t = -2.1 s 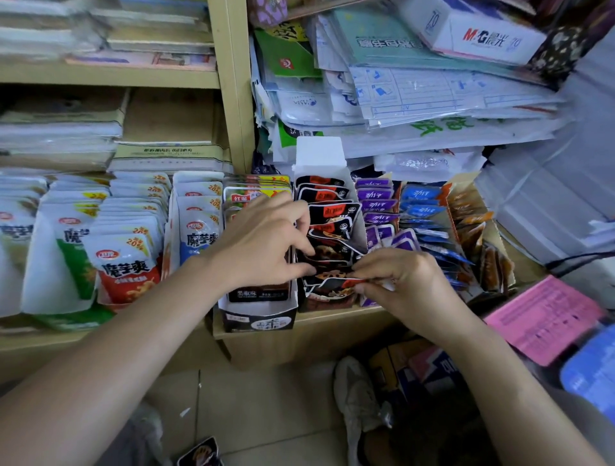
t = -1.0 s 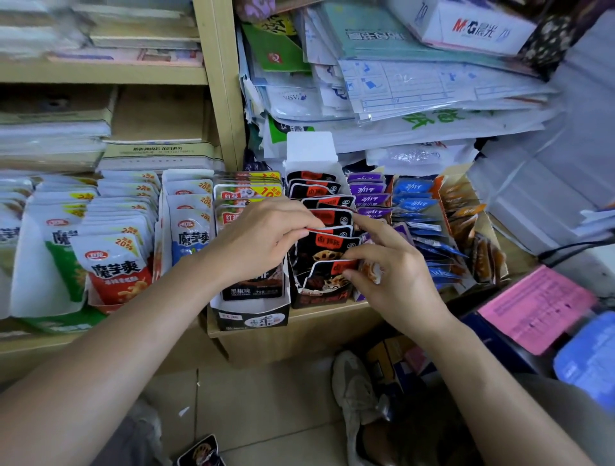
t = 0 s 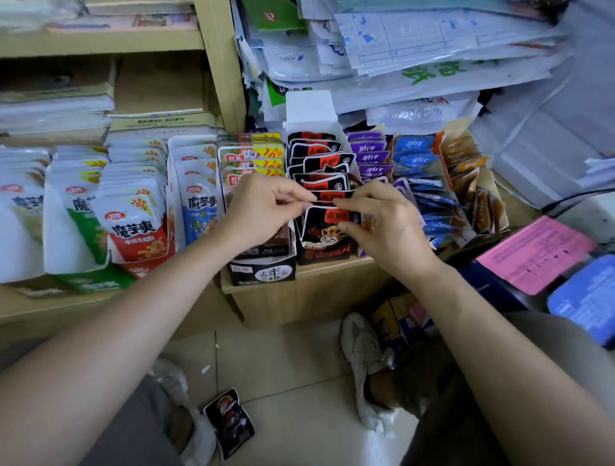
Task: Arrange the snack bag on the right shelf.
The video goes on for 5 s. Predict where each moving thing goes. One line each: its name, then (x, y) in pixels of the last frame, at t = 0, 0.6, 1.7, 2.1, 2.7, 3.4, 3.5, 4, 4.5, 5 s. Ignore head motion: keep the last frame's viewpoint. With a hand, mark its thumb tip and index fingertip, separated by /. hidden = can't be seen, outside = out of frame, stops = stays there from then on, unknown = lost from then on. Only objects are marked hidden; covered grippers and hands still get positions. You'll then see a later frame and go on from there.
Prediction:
black and red snack packet: (229, 423) (229, 423) (243, 380) (273, 340) (399, 183) (336, 82) (322, 107) (337, 87) (325, 102) (317, 102)
left hand: (306, 204)/(314, 191) (232, 383)/(239, 366) (241, 369)/(237, 371) (237, 334)/(245, 336) (321, 228)/(318, 199) (339, 205)/(342, 170) (338, 205)/(337, 172) (310, 128)/(304, 122) (307, 138)/(311, 129) (307, 141)/(311, 132)
right hand: (342, 223)/(340, 197) (269, 358)/(266, 357) (241, 415)/(237, 370) (297, 329)/(292, 334) (425, 179)/(431, 203) (360, 84)/(360, 100) (346, 97)/(354, 120) (359, 83)/(361, 103) (343, 105)/(347, 110) (333, 100)/(339, 106)

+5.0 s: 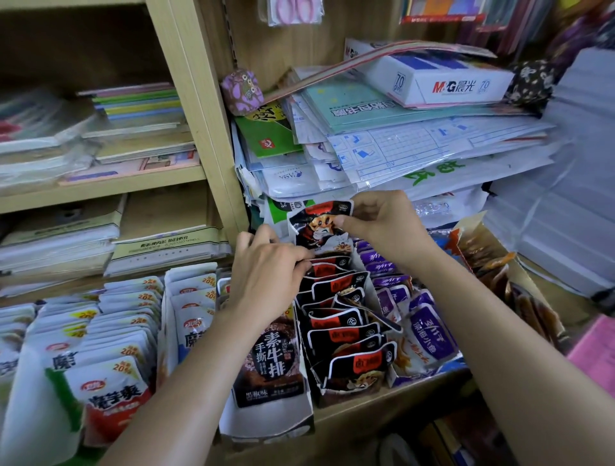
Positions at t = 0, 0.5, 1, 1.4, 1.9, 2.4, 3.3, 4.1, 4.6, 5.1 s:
black and red snack packet: (320, 227) (320, 245) (319, 250) (321, 256) stops
black and red snack packet: hidden hidden (375, 321) (375, 321) (366, 317) (358, 313) (340, 323) (334, 325) (335, 325) (330, 325)
left hand: (313, 261)/(317, 249) (313, 264)/(316, 257) (311, 264)/(312, 255) (307, 258)/(310, 245) (313, 294)/(323, 290) (330, 302)/(328, 303) (350, 378)/(354, 348) (345, 380)/(343, 360) stops
right hand: (337, 219)/(343, 223) (330, 240)/(334, 232) (333, 235)/(326, 235) (352, 234)/(339, 224) (335, 312)/(323, 268) (373, 337)/(360, 311) (329, 307)/(321, 304) (351, 319)/(345, 317) (375, 326)/(352, 305) (344, 314)/(346, 315)

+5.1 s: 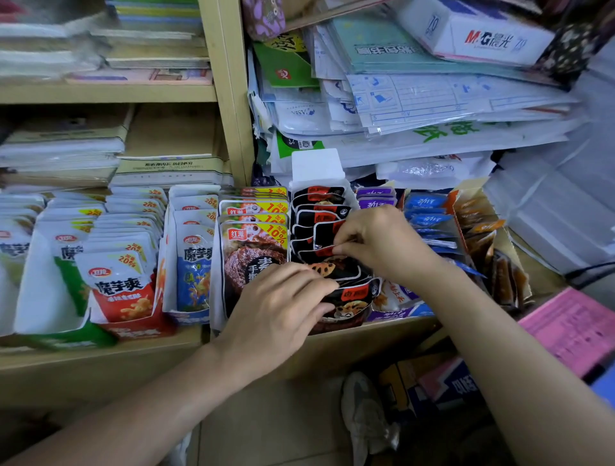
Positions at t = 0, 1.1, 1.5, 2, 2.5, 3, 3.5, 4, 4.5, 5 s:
black and red snack packet: (347, 304) (347, 304) (347, 304) (347, 304) (347, 304) (347, 304) (338, 315) (342, 294) (342, 301) (337, 307)
left hand: (326, 301)/(328, 282) (304, 277)/(313, 267) (310, 253)/(313, 249) (307, 239)/(309, 235) (324, 227)/(322, 232) (316, 271)/(321, 256) (324, 278)/(328, 277) (311, 275)/(324, 267) (303, 276)/(322, 264) (301, 270)/(313, 281)
right hand: (335, 248)/(336, 249) (354, 226)/(350, 223) (344, 231)/(340, 229) (335, 269)/(332, 248) (342, 250)/(336, 242) (363, 275)/(359, 262) (362, 309)/(356, 302) (361, 282)/(359, 278) (357, 294)/(353, 281) (364, 319)/(357, 299)

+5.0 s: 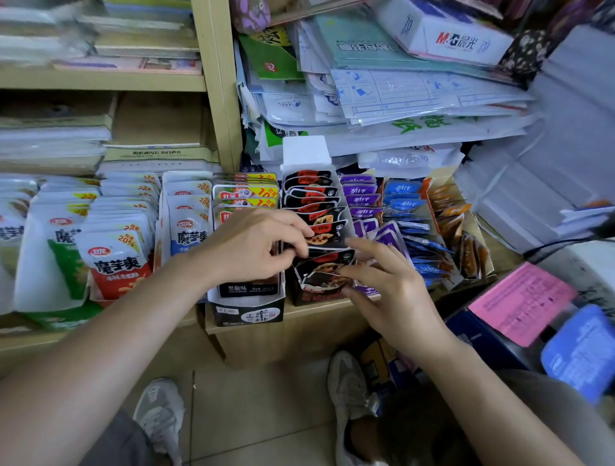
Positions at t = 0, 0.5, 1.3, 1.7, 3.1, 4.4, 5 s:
left hand: (291, 247)/(303, 257) (304, 259)/(318, 264) (302, 245)/(294, 251) (311, 248)/(302, 253) (318, 252)/(322, 202) (307, 231)/(304, 229) (296, 249)/(297, 250)
right hand: (349, 290)/(342, 272) (345, 289)/(337, 266) (342, 273)/(337, 261) (336, 273)/(333, 257) (351, 244)/(350, 229) (331, 227)/(331, 228) (332, 229)/(334, 229)

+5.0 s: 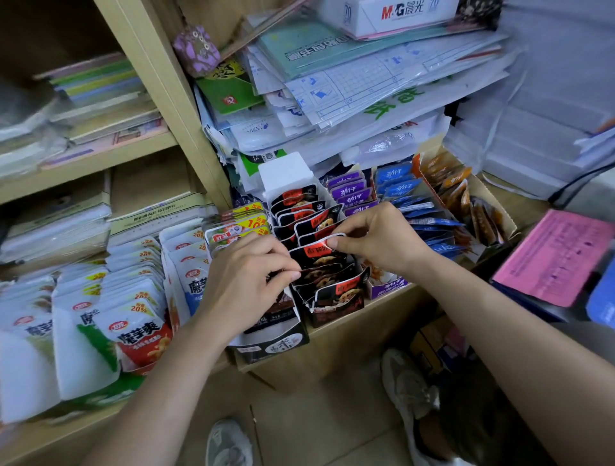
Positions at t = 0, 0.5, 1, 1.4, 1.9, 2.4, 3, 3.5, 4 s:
left hand: (298, 270)/(299, 271) (324, 260)/(329, 257) (334, 291)/(326, 286) (289, 249)/(290, 246) (289, 224)/(294, 225) (298, 225)/(298, 209) (285, 230)/(288, 226) (292, 232)/(306, 219) (356, 285)/(341, 234)
right hand: (329, 239)/(331, 238) (328, 241)/(324, 238) (340, 231)/(339, 198) (336, 208)/(343, 192) (326, 236)/(326, 232) (331, 214)/(329, 195) (338, 222)/(338, 225) (328, 227)/(324, 224) (363, 282)/(356, 243)

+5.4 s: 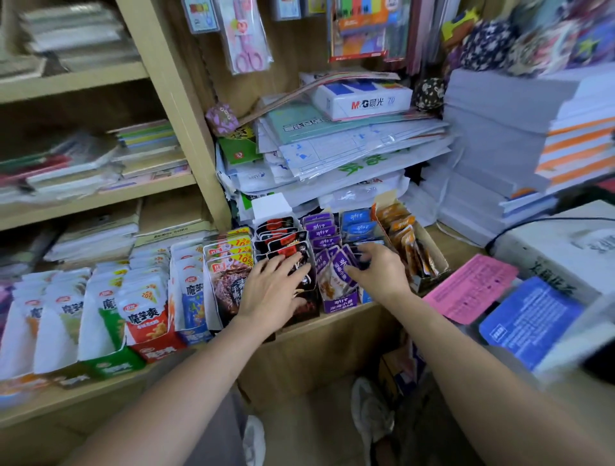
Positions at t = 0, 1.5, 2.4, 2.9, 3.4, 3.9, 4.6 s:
purple and white snack packet: (345, 267) (338, 237) (325, 224) (299, 220) (289, 225) (296, 214) (402, 216)
bunch of purple snack packets: (330, 278) (330, 278) (330, 278) (331, 274) (328, 273) (341, 242) (375, 227)
purple and white snack packet: hidden hidden hidden hidden hidden (328, 278) (334, 262)
left hand: (310, 296)/(311, 257) (322, 256)/(323, 251) (313, 220)/(310, 221) (284, 217)/(278, 219) (275, 222)/(270, 221) (281, 213)/(276, 209) (332, 245)/(332, 240)
right hand: (346, 267)/(357, 249) (352, 228)/(351, 230) (370, 224)/(366, 227) (321, 265)/(340, 256) (319, 268)/(327, 254) (348, 234)/(355, 224) (412, 210)/(423, 205)

